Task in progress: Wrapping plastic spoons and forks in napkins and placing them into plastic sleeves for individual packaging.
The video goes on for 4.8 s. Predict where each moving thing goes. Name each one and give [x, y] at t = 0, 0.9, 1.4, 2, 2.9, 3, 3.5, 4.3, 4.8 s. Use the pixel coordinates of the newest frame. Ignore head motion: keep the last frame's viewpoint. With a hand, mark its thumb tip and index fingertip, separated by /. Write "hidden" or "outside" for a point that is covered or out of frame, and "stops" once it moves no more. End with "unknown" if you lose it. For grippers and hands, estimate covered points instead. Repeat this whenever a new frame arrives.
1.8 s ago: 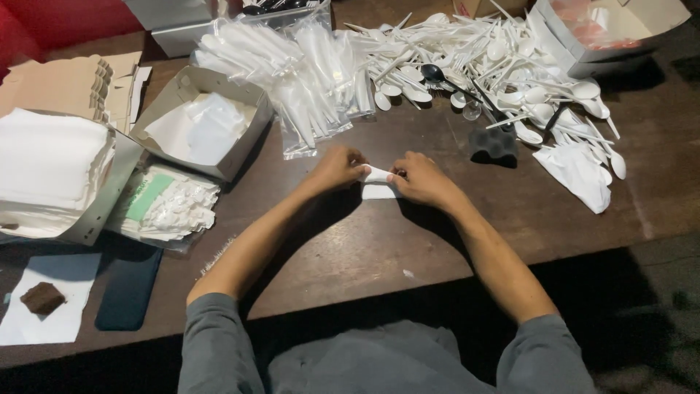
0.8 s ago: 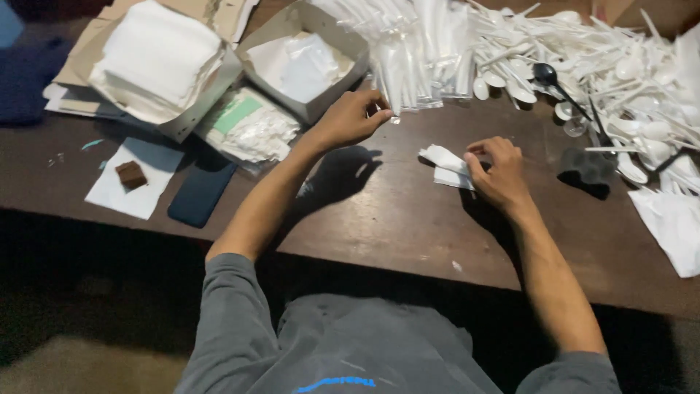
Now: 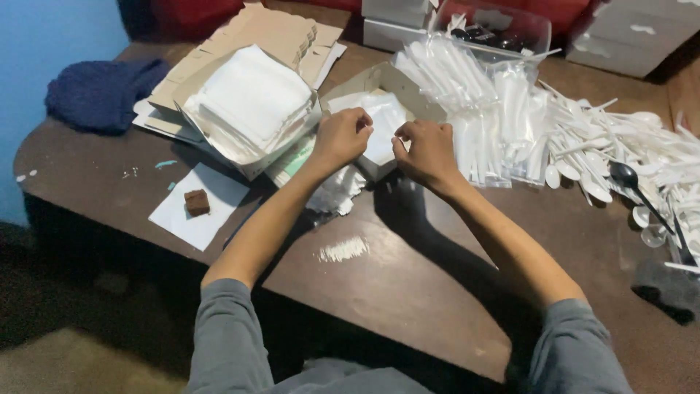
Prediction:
clear plastic sleeve: hidden [379, 120] [406, 94] [517, 137] [531, 204] [526, 206] [490, 228] stops
left hand: [370, 127]/[371, 123] [378, 126]/[375, 122] [400, 92]/[399, 90] [490, 105]/[487, 107] [525, 204]/[533, 188] [522, 203]/[530, 187] [521, 209]/[536, 187] [512, 189]/[524, 177] [515, 193]/[525, 177]
right hand: [392, 137]/[397, 138] [382, 141]/[384, 128] [411, 104]/[415, 107] [527, 186]/[534, 164] [541, 214]/[600, 180] [539, 214]/[588, 180] [529, 216]/[574, 184] [508, 224]/[525, 214] [515, 221]/[529, 224]

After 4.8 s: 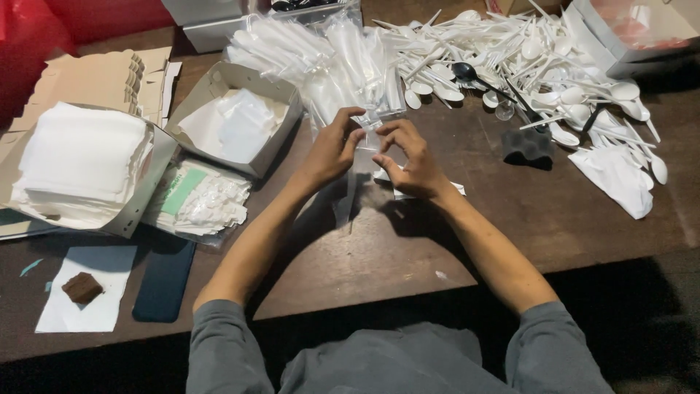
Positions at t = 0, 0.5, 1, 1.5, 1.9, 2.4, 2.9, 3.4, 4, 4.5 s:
clear plastic sleeve: [359, 177] [368, 163] [372, 137] [372, 148] [374, 143] [374, 144] [375, 142] [374, 145] [366, 145] [364, 154]
left hand: [363, 132]/[364, 113] [366, 134]/[361, 111] [367, 151]/[368, 139] [359, 168]/[361, 154] [354, 168]/[355, 159] [357, 164]/[357, 155] [357, 166]/[358, 155] [359, 167]/[357, 156] [362, 169]/[359, 125] [369, 149]/[367, 133]
right hand: [372, 155]/[384, 153] [372, 157]/[384, 145] [403, 129]/[417, 138] [397, 134]/[407, 141] [408, 123]/[411, 127] [391, 135]/[411, 120] [401, 131]/[418, 104] [391, 145]/[402, 92] [401, 138]/[420, 82] [413, 119]/[414, 114]

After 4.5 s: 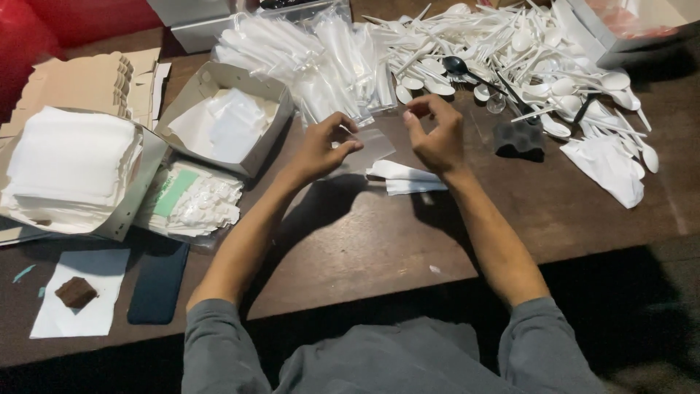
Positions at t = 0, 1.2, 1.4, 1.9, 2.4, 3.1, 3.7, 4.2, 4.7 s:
white napkin-wrapped cutlery: [408, 178] [416, 130] [430, 102] [423, 102] [391, 125] [370, 151] [361, 155] [353, 169] [351, 171]
clear plastic sleeve: [357, 151] [353, 155] [353, 155] [352, 157] [354, 150] [352, 165] [352, 162] [351, 171] [349, 172]
left hand: [362, 145]/[358, 129] [361, 135]/[363, 136] [362, 135]/[366, 136] [360, 133]/[366, 129] [364, 131]/[368, 122] [371, 155]/[377, 139] [368, 149]/[370, 137] [362, 134]/[375, 134] [365, 132]/[379, 128]
right hand: [405, 115]/[405, 109] [421, 115]/[424, 103] [451, 91]/[459, 87] [441, 96]/[454, 87] [408, 113]/[421, 105] [381, 138]/[389, 130] [383, 138]/[389, 133] [381, 138]/[385, 132] [373, 147]/[377, 141]

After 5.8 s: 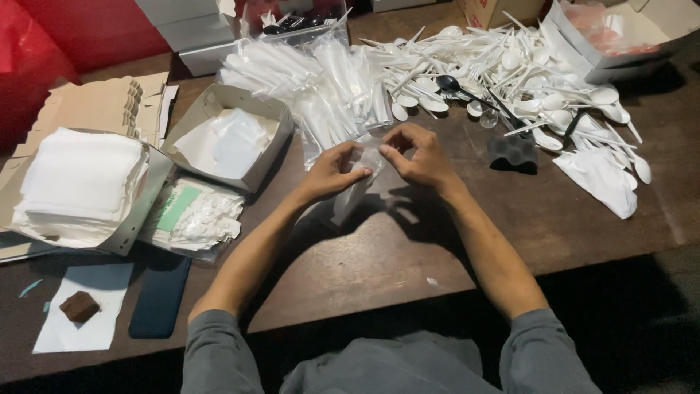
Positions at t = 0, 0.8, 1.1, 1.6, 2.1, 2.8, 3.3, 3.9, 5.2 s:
white napkin-wrapped cutlery: [357, 184] [366, 180] [387, 185] [382, 192] stops
clear plastic sleeve: [357, 184] [366, 180] [387, 184] [379, 191] [379, 191] [379, 191] [379, 191] [379, 191] [384, 194]
paper-wrapped toothpick: hidden hidden hidden hidden hidden hidden hidden [251, 183] [421, 150]
left hand: [372, 170]/[368, 150] [374, 182]/[365, 153] [370, 192]/[368, 170] [337, 162]/[335, 148] [191, 199]/[195, 191] [187, 207]/[196, 200] [193, 200]/[193, 196] [203, 202]/[194, 195] [393, 177]/[388, 171]
right hand: [381, 149]/[384, 143] [388, 150]/[388, 126] [407, 173]/[407, 163] [386, 145]/[392, 142] [236, 226]/[238, 217] [221, 227]/[225, 220] [228, 217]/[225, 217] [267, 170]/[272, 175] [444, 141]/[432, 140]

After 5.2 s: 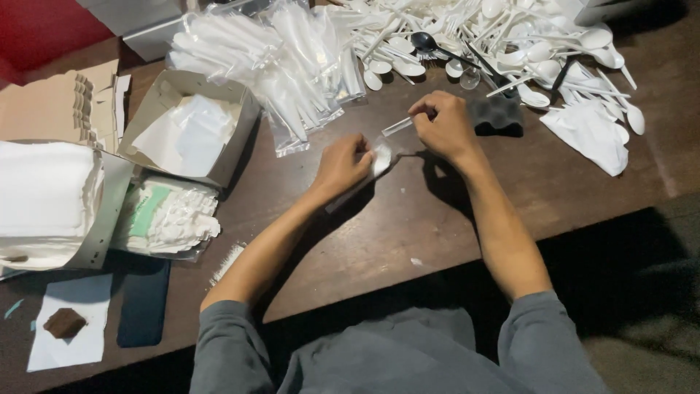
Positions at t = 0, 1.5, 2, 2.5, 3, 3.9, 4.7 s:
white napkin-wrapped cutlery: [365, 175] [361, 175] [359, 179] [358, 181] [358, 178] [369, 159] [364, 103]
clear plastic sleeve: [365, 175] [360, 175] [358, 180] [356, 182] [356, 178] [367, 159] [364, 103]
paper-wrapped toothpick: [399, 126] [385, 123] [375, 130] [372, 138] hidden hidden hidden
left hand: [374, 156]/[367, 150] [377, 137]/[373, 132] [379, 137]/[376, 131] [380, 140]/[375, 133] [374, 135]/[370, 114] [369, 134]/[364, 105] [348, 95]/[321, 60]
right hand: [423, 114]/[410, 113] [401, 110]/[398, 104] [387, 121]/[389, 118] [377, 128]/[377, 135] [372, 135]/[369, 135] [384, 114]/[381, 117] [377, 133]/[384, 135]

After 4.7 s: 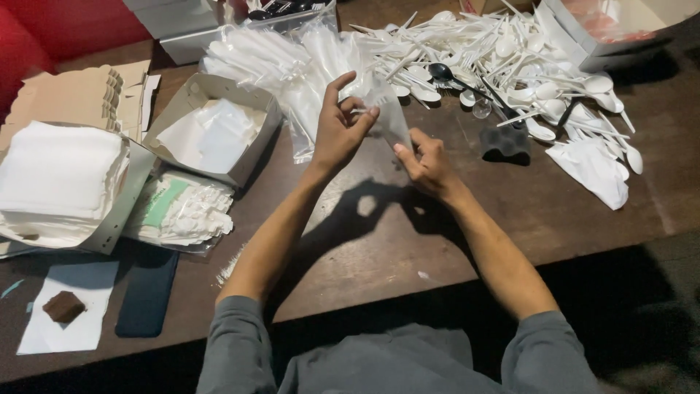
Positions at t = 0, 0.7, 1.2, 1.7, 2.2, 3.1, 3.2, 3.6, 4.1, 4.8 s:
white napkin-wrapped cutlery: [387, 118] [336, 77] [317, 66] [321, 63] [315, 62] [347, 56] [347, 57] [351, 66] [351, 67] [350, 61]
clear plastic sleeve: [387, 118] [336, 77] [317, 66] [321, 63] [315, 62] [349, 50] [349, 50] [353, 62] [353, 63] [351, 57]
left hand: [373, 110]/[352, 76] [332, 69]/[319, 58] [318, 60]/[302, 51] [322, 75]/[297, 27] [320, 86]/[300, 33] [340, 103]/[342, 63] [344, 95]/[334, 45] [340, 105]/[343, 68] [343, 107]/[347, 76] [347, 89]/[331, 93]
right hand: [396, 148]/[401, 151] [351, 99]/[351, 86] [329, 94]/[317, 57] [338, 77]/[334, 59] [327, 75]/[334, 56] [346, 58]/[352, 60] [345, 58]/[349, 57] [347, 70]/[349, 26] [348, 69]/[355, 20] [347, 62]/[362, 15]

